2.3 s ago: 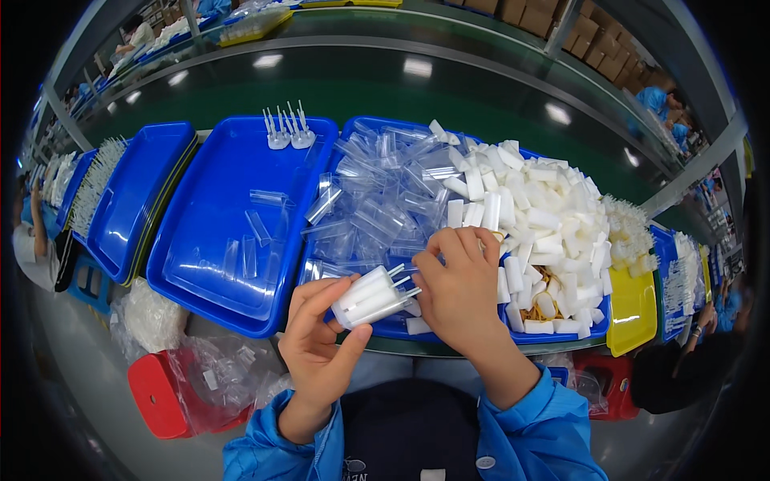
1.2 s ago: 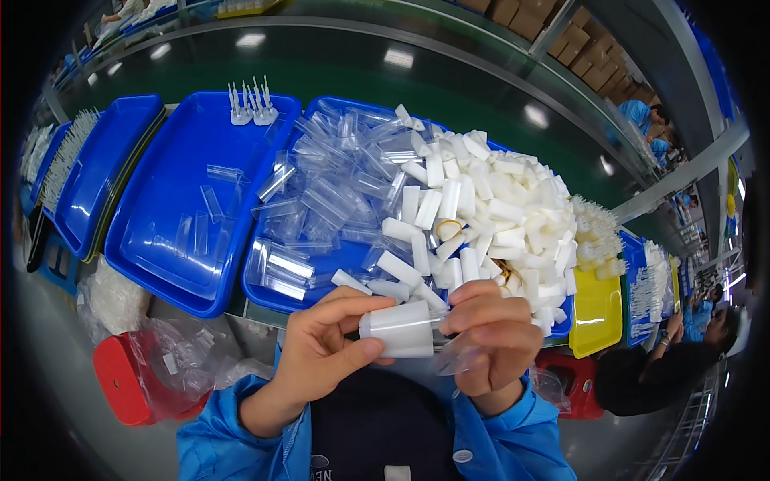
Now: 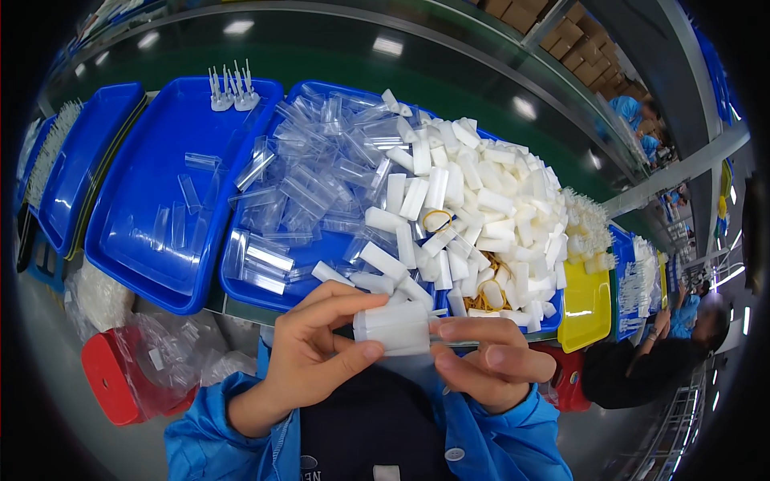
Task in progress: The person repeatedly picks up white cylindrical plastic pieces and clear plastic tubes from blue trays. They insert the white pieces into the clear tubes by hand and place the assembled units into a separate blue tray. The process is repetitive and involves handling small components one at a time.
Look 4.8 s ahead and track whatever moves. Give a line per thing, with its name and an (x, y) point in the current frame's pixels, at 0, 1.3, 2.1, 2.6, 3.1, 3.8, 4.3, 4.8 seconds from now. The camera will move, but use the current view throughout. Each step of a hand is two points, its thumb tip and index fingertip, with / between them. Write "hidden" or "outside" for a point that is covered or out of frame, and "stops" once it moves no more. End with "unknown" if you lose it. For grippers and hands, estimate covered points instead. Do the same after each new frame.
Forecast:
bundle of white pieces on a pronged base: (393, 328) (372, 307) (378, 313) (372, 308) (377, 308) (374, 310) (366, 295) (276, 272)
clear plastic tube: (443, 331) (487, 262) (467, 297) (432, 307) (430, 312) (422, 310) (383, 285) hidden
left hand: (381, 347)/(386, 298) (366, 338)/(364, 293) (374, 343)/(373, 303) (366, 337)/(368, 299) (370, 338)/(371, 301) (375, 339)/(378, 311) (375, 332)/(344, 292) (293, 303)/(239, 257)
right hand: (427, 345)/(435, 363) (474, 257)/(482, 238) (484, 301)/(480, 273) (456, 314)/(464, 288) (449, 319)/(458, 295) (432, 317)/(449, 284) (344, 333)/(410, 249) (318, 316)/(350, 248)

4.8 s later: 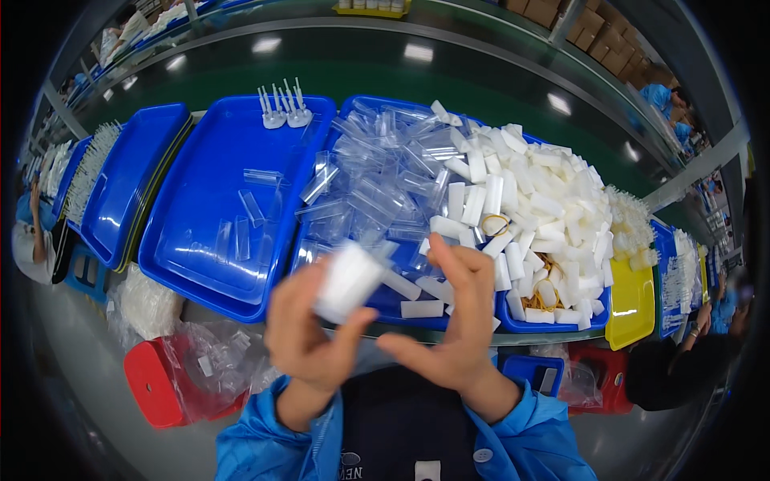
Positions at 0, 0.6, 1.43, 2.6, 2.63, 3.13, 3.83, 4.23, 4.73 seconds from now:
bundle of white pieces on a pronged base: (349, 280) (285, 260) (413, 302) (429, 307) (428, 307) (436, 292) (267, 267) (297, 269) (409, 301)
clear plastic tube: hidden hidden (504, 285) (478, 301) (474, 301) (441, 290) hidden hidden hidden
clear plastic tube: hidden hidden hidden hidden hidden hidden hidden (410, 273) (503, 287)
left hand: (365, 309)/(312, 267) (274, 284)/(257, 241) (415, 332)/(407, 280) (431, 335)/(437, 307) (432, 335)/(436, 305) (441, 321)/(420, 276) (248, 289)/(238, 243) (296, 296)/(278, 250) (413, 334)/(408, 288)
right hand: (390, 320)/(422, 254) (388, 271)/(389, 251) (507, 296)/(512, 263) (476, 315)/(487, 274) (474, 315)/(488, 269) (412, 322)/(469, 264) (341, 313)/(337, 286) (415, 288)/(407, 259) (519, 294)/(516, 269)

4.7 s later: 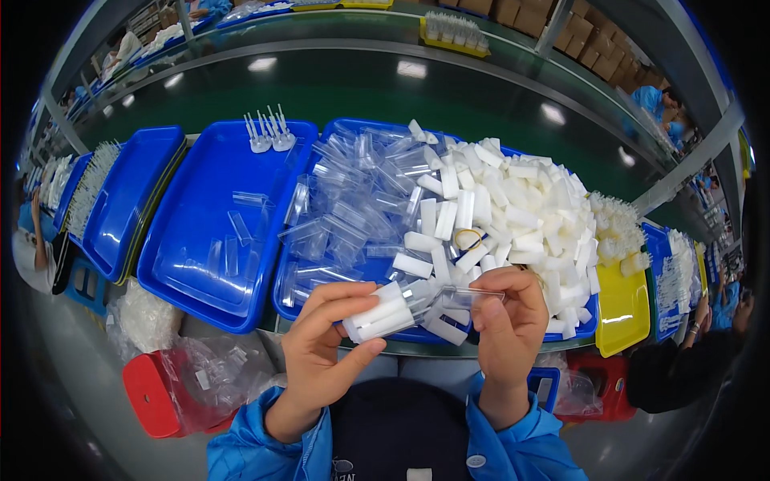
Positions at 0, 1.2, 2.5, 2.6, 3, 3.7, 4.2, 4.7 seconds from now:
bundle of white pieces on a pronged base: (379, 313) (400, 321) (320, 293) (290, 288) (244, 280) (361, 313) (401, 324) (400, 322)
clear plastic tube: (470, 298) (458, 317) hidden hidden hidden hidden hidden hidden
clear plastic tube: hidden hidden hidden hidden hidden (428, 290) (455, 320) (468, 307)
left hand: (384, 344)/(377, 301) (399, 351)/(399, 312) (337, 320)/(294, 273) (308, 314)/(266, 269) (224, 303)/(222, 262) (368, 343)/(351, 293) (408, 350)/(403, 310) (406, 350)/(400, 309)
right hand: (486, 304)/(484, 280) (471, 316)/(469, 296) (369, 335)/(396, 283) (372, 331)/(390, 285) (321, 318)/(324, 302) (457, 295)/(441, 275) (475, 323)/(449, 302) (489, 308)/(491, 289)

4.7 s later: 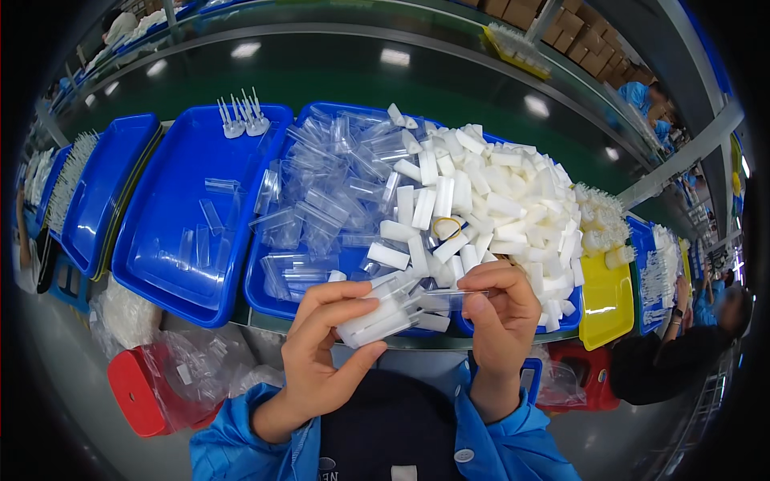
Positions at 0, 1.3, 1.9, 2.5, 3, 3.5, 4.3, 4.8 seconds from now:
bundle of white pieces on a pronged base: (375, 315) (388, 318) (427, 304) (427, 292) (366, 288) (386, 301) (406, 313) (344, 309)
clear plastic tube: (448, 299) (417, 309) (432, 303) hidden hidden hidden hidden hidden
yellow rubber band: hidden hidden hidden hidden (501, 288) (555, 243) (489, 294) (416, 340)
left hand: (382, 344)/(375, 302) (388, 343)/(385, 304) (426, 325)/(413, 281) (379, 324)/(397, 264) (346, 309)/(350, 258) (369, 323)/(363, 270) (391, 340)/(392, 294) (309, 324)/(350, 277)
right hand: (470, 301)/(472, 281) (442, 300)/(452, 275) (402, 328)/(471, 268) (401, 318)/(470, 261) (502, 298)/(516, 279) (546, 252)/(553, 247) (455, 343)/(459, 273) (485, 367)/(458, 367)

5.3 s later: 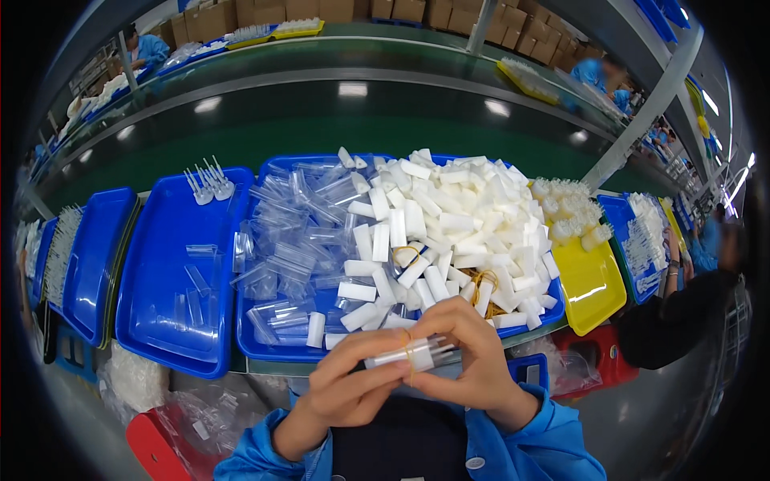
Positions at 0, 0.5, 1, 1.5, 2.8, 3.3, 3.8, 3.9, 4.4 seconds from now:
bundle of white pieces on a pronged base: (411, 356) (573, 252) (590, 247) (588, 242) (588, 242) hidden hidden hidden hidden
white round base with prongs: (201, 190) (201, 190) (201, 190) (204, 185) (195, 231) (195, 231) (195, 231) (195, 231) (207, 234)
white round base with prongs: (221, 185) (221, 185) (221, 185) (225, 184) (218, 215) stops
white plastic piece: hidden hidden hidden hidden hidden (479, 220) (547, 273) (538, 284) (483, 331)
left hand: (402, 378)/(406, 360) (411, 466)/(436, 434) outside/(420, 448) (208, 198)/(199, 174) unknown
right hand: (414, 385)/(411, 329) (564, 267)/(586, 247) (577, 244)/(588, 237) (599, 242)/(605, 230) (466, 230)/(463, 210) (478, 232)/(477, 215) (553, 280)/(549, 263) (555, 286)/(550, 268) (498, 336)/(505, 322)

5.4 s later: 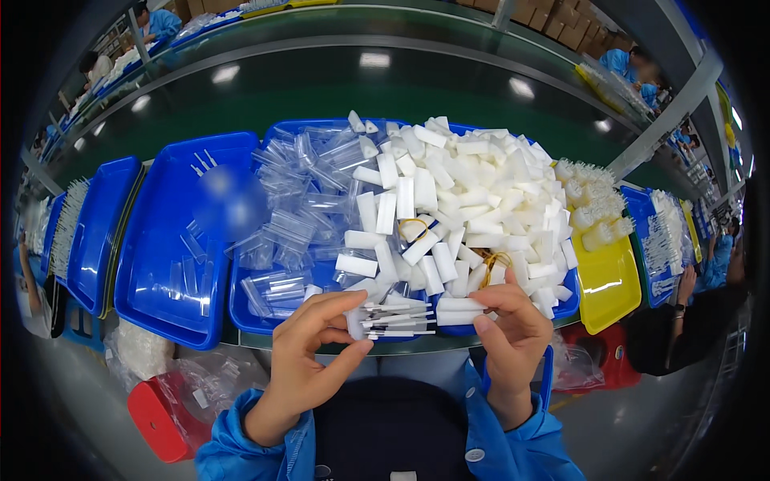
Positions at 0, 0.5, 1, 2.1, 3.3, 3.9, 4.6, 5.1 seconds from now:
white round base with prongs: (379, 322) (390, 328) (393, 338) (365, 316) (380, 322) (382, 326) (359, 317) (358, 317)
white plastic piece: (462, 311) (434, 324) (399, 338) (376, 322) (390, 328) (389, 333) (369, 325) (371, 324)
white plastic piece: hidden hidden hidden (433, 282) (427, 305) (385, 319) hidden hidden
white plastic piece: hidden hidden hidden hidden hidden hidden (435, 216) (426, 290)
left hand: (367, 344)/(360, 294) (378, 351)/(370, 304) (386, 363)/(376, 314) (350, 339)/(336, 293) (366, 343)/(354, 302) (368, 349)/(358, 307) (346, 339)/(330, 299) (350, 343)/(330, 295)
right hand: (473, 321)/(478, 301) (451, 333)/(451, 313) (422, 342)/(419, 334) (446, 293)/(452, 276) (441, 312)/(442, 299) (410, 332)/(401, 319) (445, 223)/(454, 200) (449, 298)/(450, 285)

